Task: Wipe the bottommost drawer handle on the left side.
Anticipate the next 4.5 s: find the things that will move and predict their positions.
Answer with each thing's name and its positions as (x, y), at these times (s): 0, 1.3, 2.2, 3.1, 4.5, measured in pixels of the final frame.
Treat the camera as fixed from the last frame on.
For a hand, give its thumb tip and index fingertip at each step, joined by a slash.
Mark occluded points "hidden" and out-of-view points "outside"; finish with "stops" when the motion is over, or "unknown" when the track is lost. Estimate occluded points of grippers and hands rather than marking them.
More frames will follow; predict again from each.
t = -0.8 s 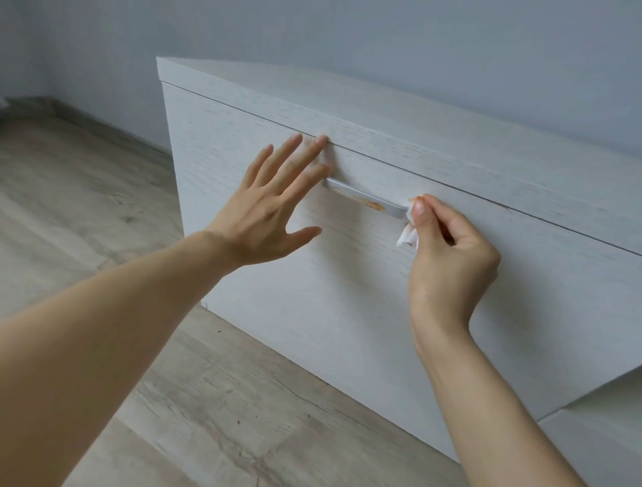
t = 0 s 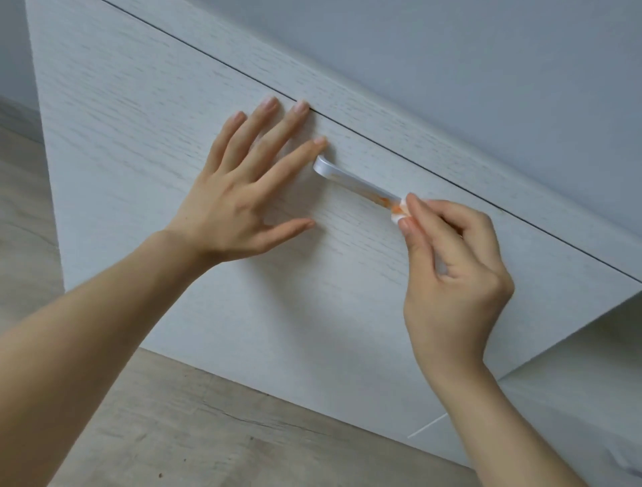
crumpled white wet wipe: (400, 210) (399, 206) (369, 184) (332, 164) (357, 174)
left hand: (318, 208)/(310, 128) (322, 206)/(311, 122) (324, 206)/(312, 121) (323, 205)/(312, 121) (310, 202)/(294, 117)
right hand: (415, 214)/(420, 191) (394, 189)/(393, 167) (368, 175)/(367, 159) (335, 160)/(335, 143) (338, 152)/(339, 144)

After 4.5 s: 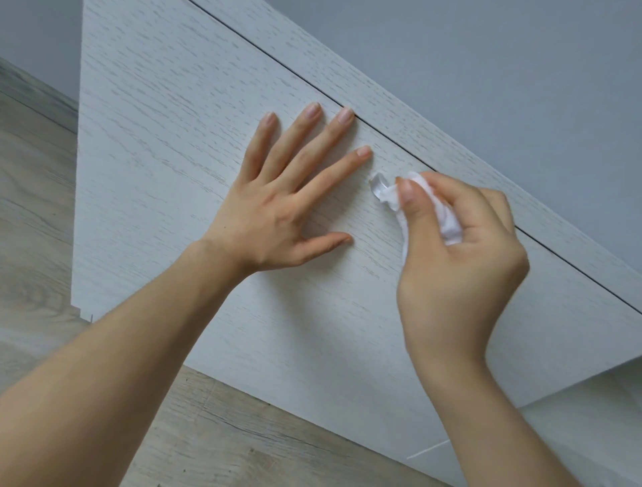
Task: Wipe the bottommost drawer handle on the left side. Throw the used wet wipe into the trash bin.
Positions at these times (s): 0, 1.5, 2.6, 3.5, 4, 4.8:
crumpled white wet wipe: (426, 206) (548, 280) hidden hidden hidden outside
left hand: (353, 222)/(353, 134) (339, 228)/(350, 147) unknown
right hand: (410, 181)/(410, 172) (529, 251)/(542, 255) unknown

